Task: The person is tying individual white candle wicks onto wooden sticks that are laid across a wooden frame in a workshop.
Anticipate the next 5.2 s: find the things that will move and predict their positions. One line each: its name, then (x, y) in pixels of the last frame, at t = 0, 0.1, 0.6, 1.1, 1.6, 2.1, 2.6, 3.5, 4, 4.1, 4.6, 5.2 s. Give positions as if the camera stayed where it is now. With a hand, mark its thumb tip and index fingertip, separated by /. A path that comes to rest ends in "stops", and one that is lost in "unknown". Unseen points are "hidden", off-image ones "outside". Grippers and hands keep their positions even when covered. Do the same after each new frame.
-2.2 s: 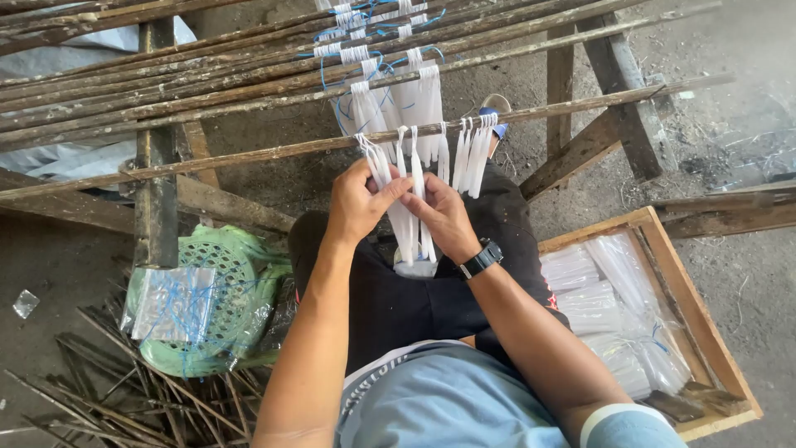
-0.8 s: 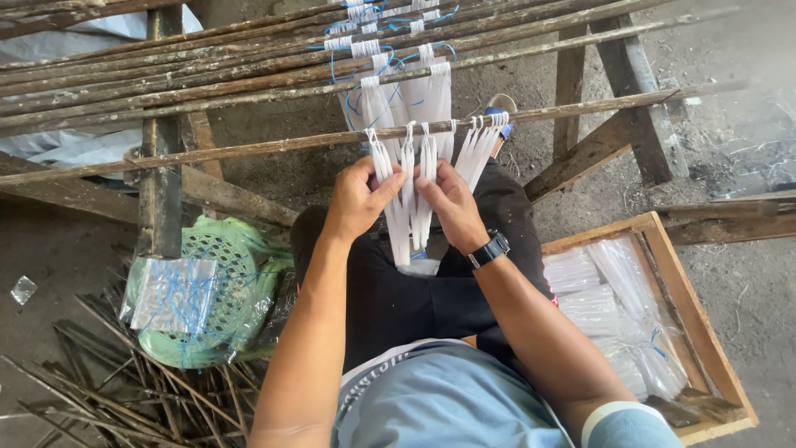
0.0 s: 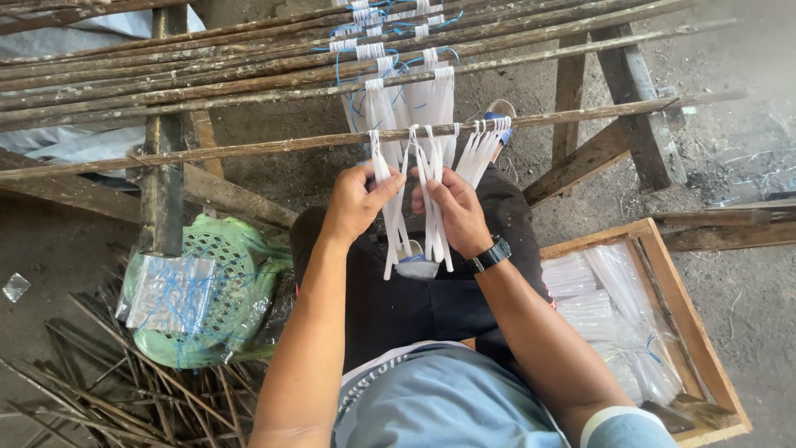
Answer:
large bunch of white candles: (410, 203) (410, 202) (413, 199) (402, 191) (394, 193) (395, 186) (414, 180) (401, 178) (412, 176) (415, 175) (420, 176) (417, 182)
thin blue string: hidden (356, 174) (355, 172) (355, 171) (337, 176) (345, 177) (354, 163) hidden hidden hidden hidden hidden
left hand: (401, 178)/(396, 179) (403, 180)/(397, 180) (409, 175)/(404, 172) (403, 174)/(393, 170) (381, 163)/(382, 167) (396, 174)/(393, 171) (402, 141)/(398, 152) (396, 160)/(370, 143) (404, 138)/(395, 136) (402, 137)/(396, 139) (410, 141)/(400, 133) (407, 127)/(408, 127)
right hand: (429, 181)/(418, 172) (430, 181)/(422, 169) (422, 181)/(417, 170) (409, 172)/(418, 147) (420, 145)/(409, 145) (420, 143)/(426, 151) (429, 140)/(424, 125) (406, 142)/(402, 133) (421, 139)/(420, 152) (423, 136)/(422, 148) (431, 141)/(427, 149) (433, 143)/(430, 150)

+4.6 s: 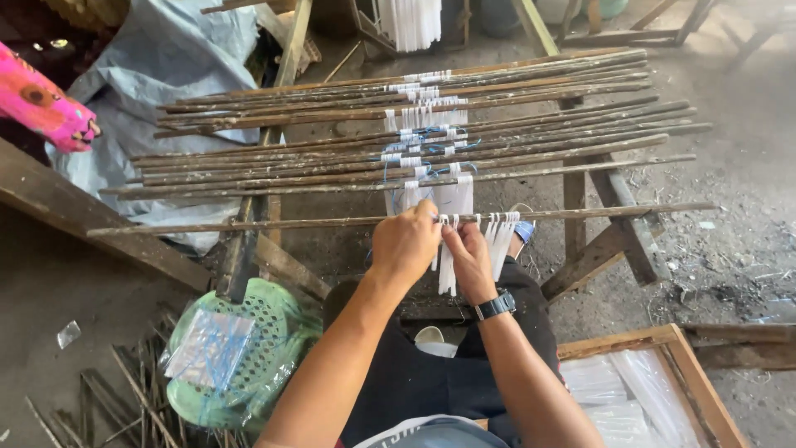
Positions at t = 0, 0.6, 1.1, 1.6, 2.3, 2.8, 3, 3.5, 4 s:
large bunch of white candles: (443, 255) (442, 259) (434, 255) (422, 263) (422, 265) (432, 260) (434, 261) (440, 263) (443, 265)
left hand: (436, 226)/(429, 220) (435, 216)/(435, 216) (401, 253)/(393, 237) (417, 253)/(407, 246) (413, 251)/(406, 248) (425, 258)/(422, 243) (434, 258)/(423, 227) (448, 261)/(446, 246) (448, 261)/(445, 255)
right hand: (454, 229)/(450, 236) (455, 231)/(453, 237) (419, 239)/(426, 238) (419, 258)/(422, 246) (425, 251)/(426, 246) (435, 246)/(430, 244) (439, 253)/(435, 236) (456, 259)/(453, 249) (465, 256)/(454, 254)

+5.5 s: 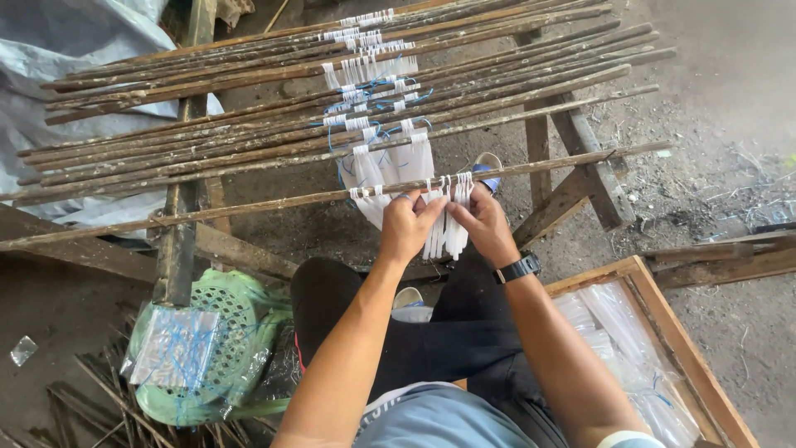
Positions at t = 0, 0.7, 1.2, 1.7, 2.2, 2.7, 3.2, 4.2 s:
large bunch of white candles: (417, 217) (402, 222) (415, 215) (368, 218) stops
thin blue string: hidden hidden hidden (319, 238) (297, 310) (298, 329) (297, 348) (278, 288)
left hand: (445, 202)/(435, 201) (405, 213)/(400, 204) (421, 191)/(412, 188) (359, 252)/(350, 230) (395, 311)/(385, 315) (391, 317)/(395, 325) (405, 324)/(396, 310) (360, 276)/(364, 282)
right hand: (456, 205)/(460, 199) (496, 169)/(483, 162) (494, 167)/(481, 165) (523, 199)/(530, 190) (376, 307)/(372, 301) (426, 287)/(416, 296) (394, 310)/(403, 313) (383, 262)/(395, 274)

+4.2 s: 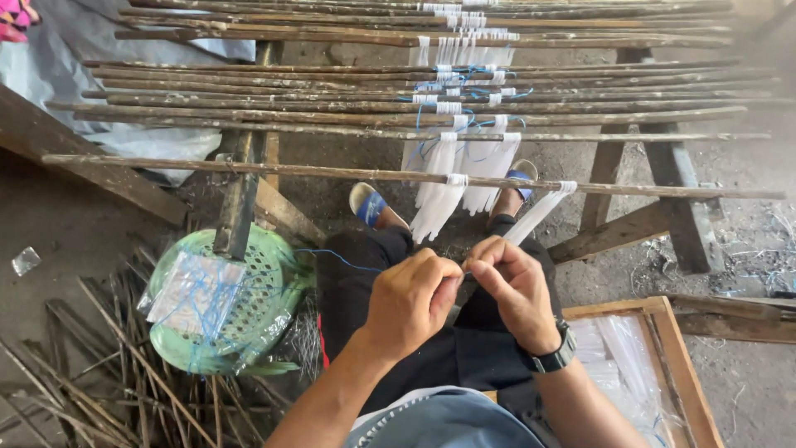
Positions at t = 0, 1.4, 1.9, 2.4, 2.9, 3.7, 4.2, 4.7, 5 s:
large bunch of white candles: (438, 208) (438, 208) (438, 208) (438, 208) (438, 208) (438, 208) (439, 223) (451, 221) (449, 222)
thin blue string: (361, 266) (450, 246) (472, 281) (451, 170) (419, 158) (418, 162) (421, 161) (435, 172) hidden
left hand: (454, 273)/(455, 279) (463, 251)/(458, 232) (489, 292)/(476, 276) (417, 154)/(410, 162) (408, 152)/(404, 160) (410, 153)/(402, 158) (410, 154)/(401, 160) (428, 173)/(423, 180) (440, 184)/(428, 185)
right hand: (473, 261)/(480, 276) (478, 249)/(475, 238) (497, 283)/(502, 271) (479, 173)/(481, 153) (462, 184)/(462, 177) (461, 185)/(466, 187) (473, 184)/(475, 184) (468, 187)/(481, 191) (470, 186)/(480, 188)

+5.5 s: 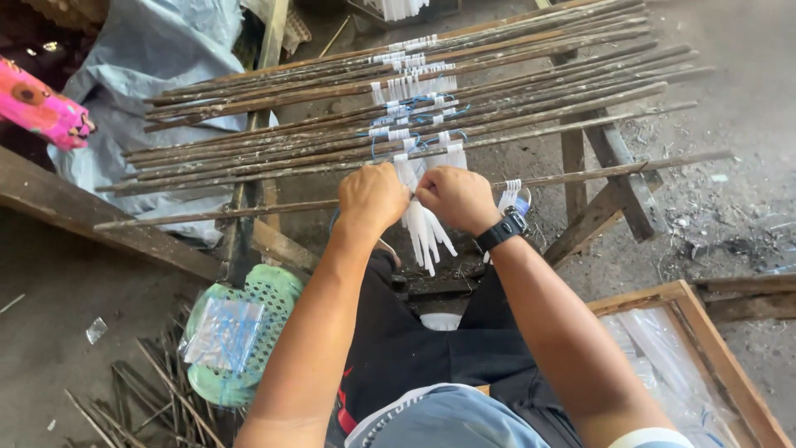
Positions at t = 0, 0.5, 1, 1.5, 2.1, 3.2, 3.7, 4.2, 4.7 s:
left hand: (401, 190)/(387, 188) (405, 189)/(397, 191) (410, 194)/(403, 198) (409, 190)/(401, 192) (392, 192)/(388, 186) (386, 186)/(383, 187) (375, 180)/(377, 178) (376, 180)/(379, 178) (387, 191)/(388, 197)
right hand: (417, 193)/(427, 195) (417, 194)/(426, 196) (421, 199)/(426, 195) (430, 192)/(430, 180) (435, 203)/(436, 195) (404, 201)/(413, 185) (409, 193)/(418, 189) (413, 189)/(414, 186) (418, 189)/(427, 191)

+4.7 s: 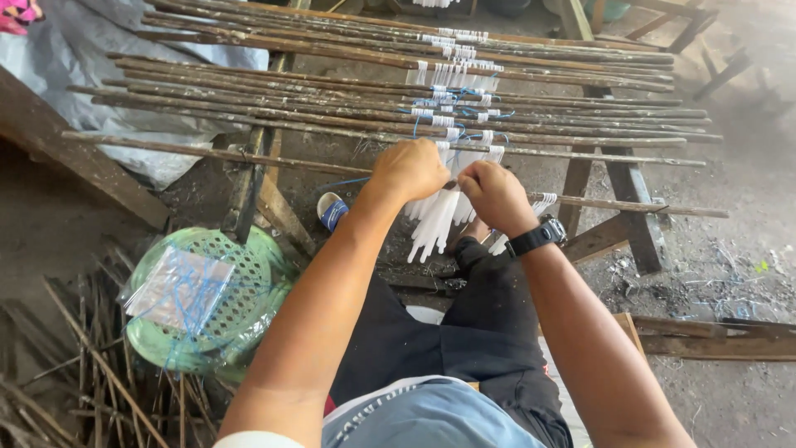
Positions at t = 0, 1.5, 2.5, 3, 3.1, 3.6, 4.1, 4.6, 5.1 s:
large bunch of white candles: (435, 220) (444, 222) (455, 216) stops
thin blue string: hidden hidden (453, 186) (451, 184) (453, 184) (460, 181) (509, 166) (503, 172) (490, 171)
left hand: (440, 173)/(432, 180) (443, 178)/(445, 184) (453, 188)/(447, 184) (422, 211)/(421, 214) (416, 214)/(418, 220) (436, 168)/(427, 166) (528, 163)/(526, 161) (530, 168)/(531, 166) (526, 165)/(518, 167)
right hand: (458, 179)/(464, 183) (460, 180)/(461, 181) (476, 189)/(471, 176) (490, 169)/(489, 171) (506, 170)/(504, 173) (540, 161)/(537, 168) (537, 158)/(536, 164) (538, 157)/(539, 164) (513, 173)/(518, 174)

